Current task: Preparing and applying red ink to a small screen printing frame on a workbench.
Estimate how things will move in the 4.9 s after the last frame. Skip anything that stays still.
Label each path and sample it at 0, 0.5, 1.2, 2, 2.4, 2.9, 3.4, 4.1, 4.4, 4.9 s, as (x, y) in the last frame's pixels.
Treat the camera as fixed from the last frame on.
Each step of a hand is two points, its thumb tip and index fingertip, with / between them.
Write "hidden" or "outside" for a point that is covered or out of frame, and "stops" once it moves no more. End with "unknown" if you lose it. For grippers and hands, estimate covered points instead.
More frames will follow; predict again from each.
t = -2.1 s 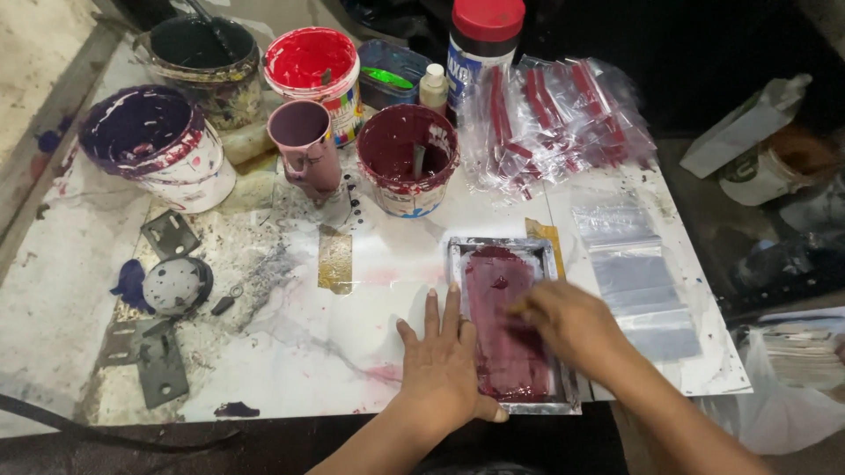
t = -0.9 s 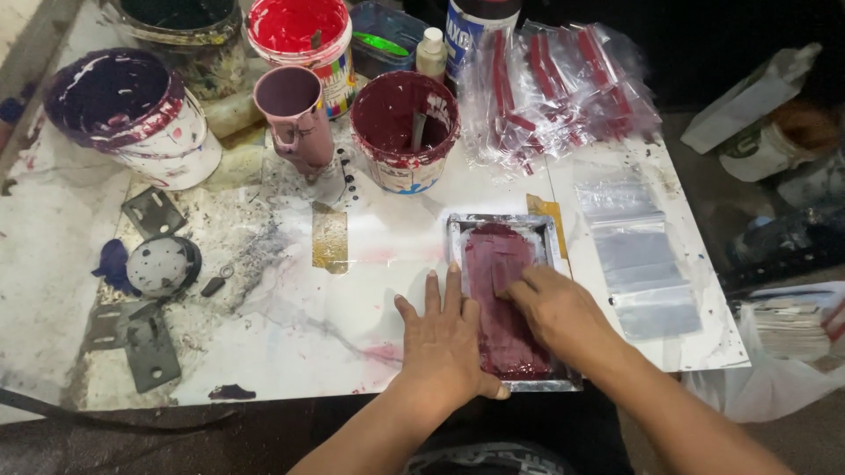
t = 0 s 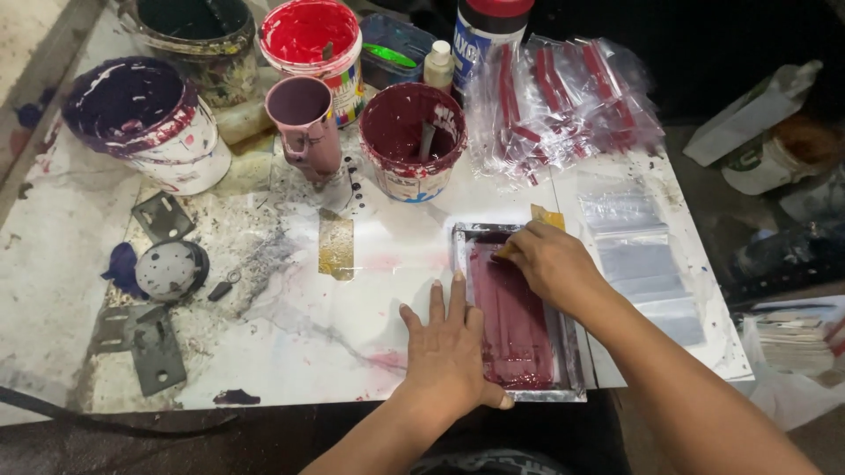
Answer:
small yellow squeegee: (507, 252) (509, 261) (511, 317) (518, 259) (503, 264) (495, 276) (525, 342) (505, 266) (523, 365) (524, 374)
right hand: (510, 252)/(507, 254) (513, 263)/(515, 263) (523, 316)/(521, 321) (519, 261)/(514, 260) (506, 268)/(511, 267) (496, 277)/(495, 275) (527, 341)/(526, 354) (506, 269)/(507, 264) (530, 367)/(527, 366) (520, 391)/(518, 375)

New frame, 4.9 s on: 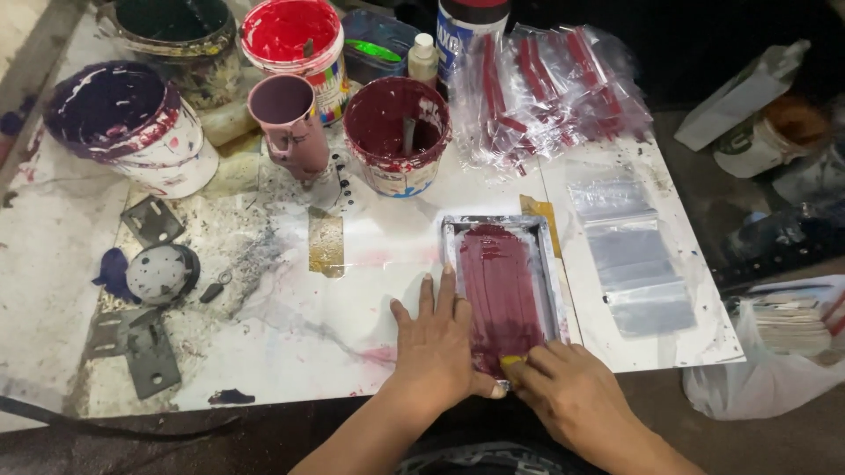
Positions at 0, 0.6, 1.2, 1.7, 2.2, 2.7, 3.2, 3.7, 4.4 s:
small metal screen printing frame: (504, 302) (509, 302) (507, 302) (510, 302) (452, 299) (427, 310) (438, 310) stops
small yellow squeegee: (514, 364) (455, 379) stops
left hand: (501, 396)/(460, 312) (480, 316)/(458, 283) (462, 297)/(444, 312) (450, 297)/(442, 315) (392, 293)/(383, 311) (371, 305)/(359, 324) (382, 304)/(371, 325) stops
right hand: (513, 382)/(509, 366) (578, 307)/(578, 318) (564, 287)/(577, 306) (571, 291)/(580, 304) (563, 290)/(579, 303) (572, 309)/(572, 305) (520, 396)/(511, 379) (522, 397)/(514, 372) (519, 398)/(511, 370)

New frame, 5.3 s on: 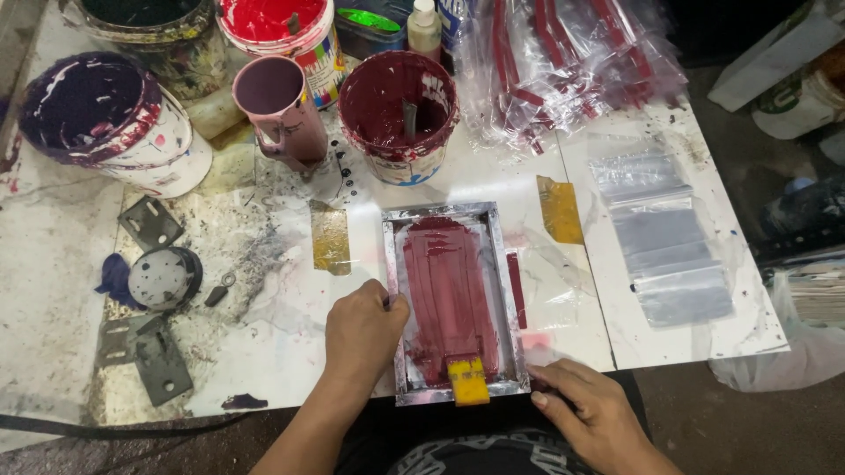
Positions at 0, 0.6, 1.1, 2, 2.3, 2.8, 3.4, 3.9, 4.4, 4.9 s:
left hand: (395, 300)/(384, 320) (393, 300)/(385, 321) (394, 301)/(384, 321) (397, 302)/(384, 322) (398, 302)/(388, 322) (402, 299)/(390, 315) (401, 297)/(391, 316) (431, 375)/(400, 288) (432, 401)/(401, 297) (436, 401)/(402, 294)
right hand: (537, 397)/(527, 367) (537, 396)/(528, 368) (538, 396)/(527, 368) (538, 396)/(528, 368) (536, 395)/(526, 369) (536, 391)/(527, 369) (535, 392)/(526, 367) (522, 373)/(521, 336) (513, 356)/(507, 330) (455, 409)/(449, 379)

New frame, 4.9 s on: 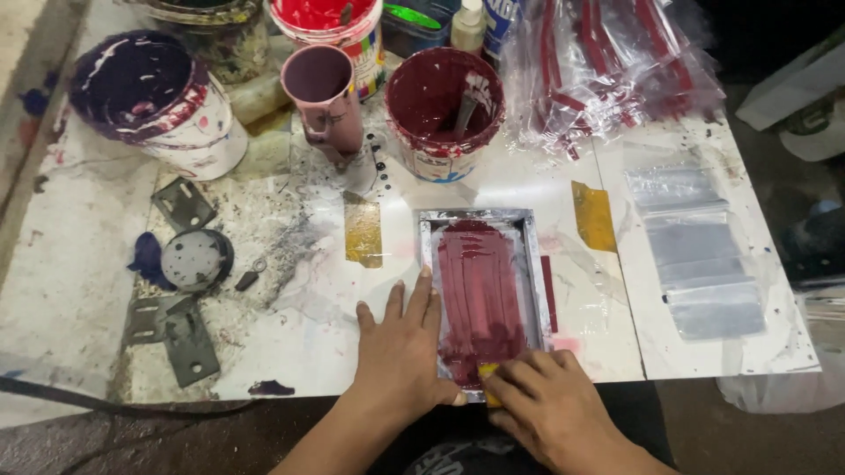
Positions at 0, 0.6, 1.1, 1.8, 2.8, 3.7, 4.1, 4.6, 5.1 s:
small yellow squeegee: (492, 383) (472, 242) (472, 305) (476, 254) (482, 271) (478, 262) (498, 346) (448, 233) (499, 370)
right hand: (486, 410)/(482, 379) (479, 244)/(487, 243) (492, 318)/(475, 305) (477, 256)/(477, 253) (484, 276)/(483, 270) (474, 265)/(491, 265) (497, 350)/(492, 337) (445, 232)/(451, 231) (494, 374)/(503, 378)

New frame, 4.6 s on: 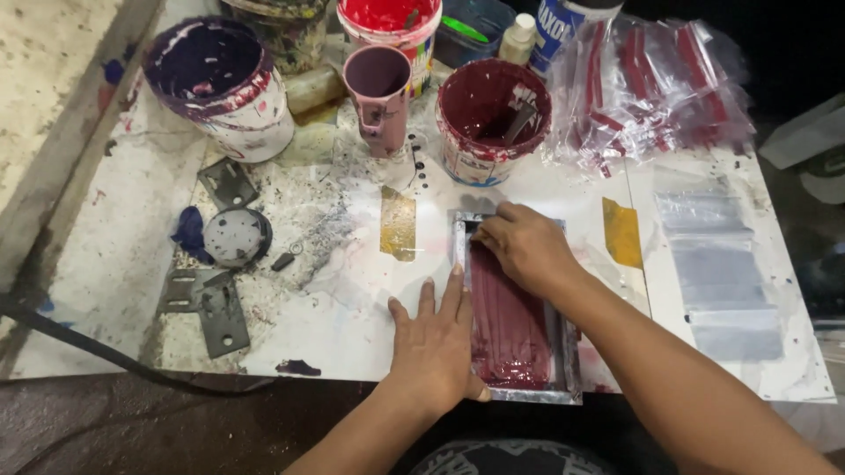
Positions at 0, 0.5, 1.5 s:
small yellow squeegee: (481, 236) (523, 373) (514, 253)
right hand: (480, 234)/(485, 234) (520, 375)/(527, 381) (520, 256)/(514, 246)

